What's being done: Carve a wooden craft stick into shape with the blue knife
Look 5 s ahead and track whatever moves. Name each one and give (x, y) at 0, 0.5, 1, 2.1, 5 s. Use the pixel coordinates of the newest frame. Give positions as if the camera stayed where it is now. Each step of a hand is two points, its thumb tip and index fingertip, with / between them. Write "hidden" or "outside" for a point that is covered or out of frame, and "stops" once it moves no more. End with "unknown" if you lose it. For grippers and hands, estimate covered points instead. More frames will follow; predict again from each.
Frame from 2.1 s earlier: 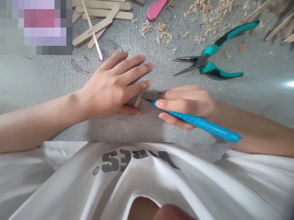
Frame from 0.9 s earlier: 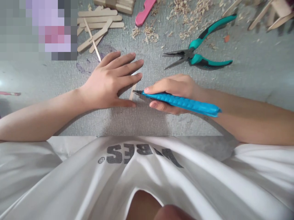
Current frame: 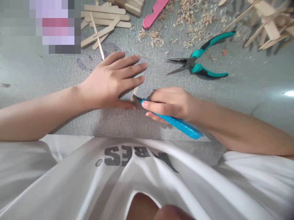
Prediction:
blue utility knife: (169, 119) (181, 113) (182, 113) (180, 109) (169, 100)
right hand: (147, 110)/(142, 107) (150, 108)/(143, 102) (151, 108)/(145, 104) (152, 109)/(144, 102) (146, 107)/(141, 93)

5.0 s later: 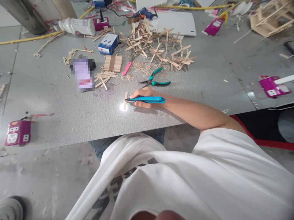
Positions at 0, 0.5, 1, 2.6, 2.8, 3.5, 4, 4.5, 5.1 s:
blue utility knife: (146, 99) (146, 100) (149, 93) (133, 86) stops
wooden craft stick: (125, 101) (125, 101) (125, 99) (113, 84) (113, 84) (114, 84) (114, 84) (116, 84) (116, 86)
right hand: (135, 105)/(131, 101) (135, 105)/(131, 100) (138, 96)/(135, 89) (135, 91)/(130, 80) (133, 90)/(125, 76) (129, 92)/(126, 81) (129, 90)/(127, 81) (130, 90)/(127, 81) (132, 92)/(125, 80)

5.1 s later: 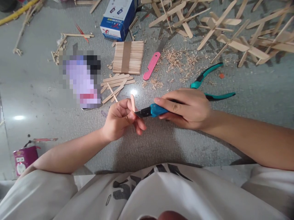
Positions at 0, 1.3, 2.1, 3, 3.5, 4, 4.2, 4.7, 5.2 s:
left hand: (142, 113)/(132, 115) (141, 110)/(131, 113) (141, 108)/(133, 112) (141, 114)/(136, 118) (140, 112)/(134, 124) (137, 112)/(136, 125) (138, 113)/(138, 127) (141, 116)/(136, 131) (140, 117)/(138, 131)
right hand: (159, 116)/(151, 102) (157, 115)/(151, 99) (160, 114)/(153, 98) (162, 119)/(151, 101) (161, 119)/(152, 100) (160, 120)/(152, 99) (160, 121)/(152, 100) stops

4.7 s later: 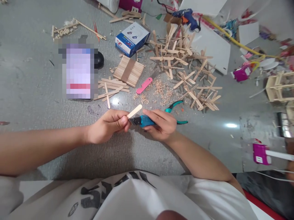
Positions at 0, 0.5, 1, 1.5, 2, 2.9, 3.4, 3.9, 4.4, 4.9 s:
blue utility knife: (147, 121) (147, 121) (146, 122) (146, 123) (156, 116) (147, 122) (147, 126) (146, 122) (150, 121) (147, 123)
wooden craft stick: (131, 114) (131, 115) (130, 116) (131, 116) (129, 109) (131, 115) (131, 122) (131, 115) (129, 112) (131, 116)
left hand: (136, 118)/(122, 133) (136, 118)/(125, 132) (136, 120)/(123, 134) (136, 122)/(123, 136) (131, 115)/(120, 130) (134, 119)/(123, 134) (136, 126)/(121, 137) (137, 122)/(124, 134) (135, 117)/(123, 131) (136, 120)/(122, 135)
right hand: (144, 129)/(141, 110) (143, 129)/(140, 110) (143, 130)/(138, 112) (142, 129)/(140, 111) (149, 122)/(154, 106) (143, 129)/(141, 111) (144, 133)/(137, 114) (140, 129)/(142, 113) (144, 128)/(146, 112) (144, 130)/(140, 113)

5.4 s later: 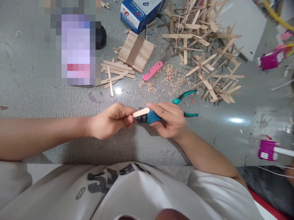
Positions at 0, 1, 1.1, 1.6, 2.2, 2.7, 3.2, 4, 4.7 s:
wooden craft stick: (138, 114) (135, 99) (135, 99) (138, 103) (139, 104) (141, 113) (137, 102) stops
left hand: (147, 121)/(124, 129) (143, 105)/(128, 121) (143, 106)/(129, 121) (145, 108)/(129, 123) (147, 110)/(127, 125) (149, 124)/(126, 128) (144, 107)/(127, 123) (144, 107)/(125, 124) (146, 110)/(124, 125)
right hand: (149, 124)/(144, 105) (148, 119)/(151, 102) (148, 120)/(149, 101) (150, 120)/(148, 100) (150, 121)/(146, 101) (148, 125)/(146, 103) (149, 122)/(147, 101) stops

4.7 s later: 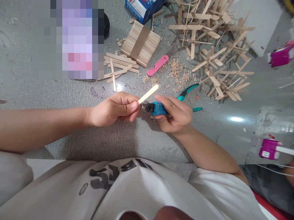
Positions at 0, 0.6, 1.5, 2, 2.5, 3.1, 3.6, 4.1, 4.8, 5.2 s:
blue utility knife: (159, 109) (159, 113) (159, 110) (159, 108) (159, 110) (159, 109) (160, 106) (162, 103) (162, 104) (160, 105)
wooden craft stick: (144, 98) (143, 103) (143, 100) (144, 97) (143, 94) (142, 96) (145, 92) (145, 90) (146, 90) (141, 93)
left hand: (153, 105)/(128, 121) (155, 113)/(128, 125) (155, 109)/(130, 122) (151, 105)/(132, 118) (152, 103)/(132, 116) (147, 105)/(134, 104) (144, 104)/(140, 95) (144, 100)/(147, 89) (142, 102)/(146, 89) (145, 102)/(147, 93)
right hand: (155, 118)/(152, 96) (154, 121)/(151, 101) (155, 118)/(150, 99) (157, 116)/(148, 106) (155, 118)/(149, 104) (154, 116)/(151, 101) (154, 113)/(152, 100) (156, 110)/(155, 98) (155, 110)/(153, 97) (155, 111)/(152, 96)

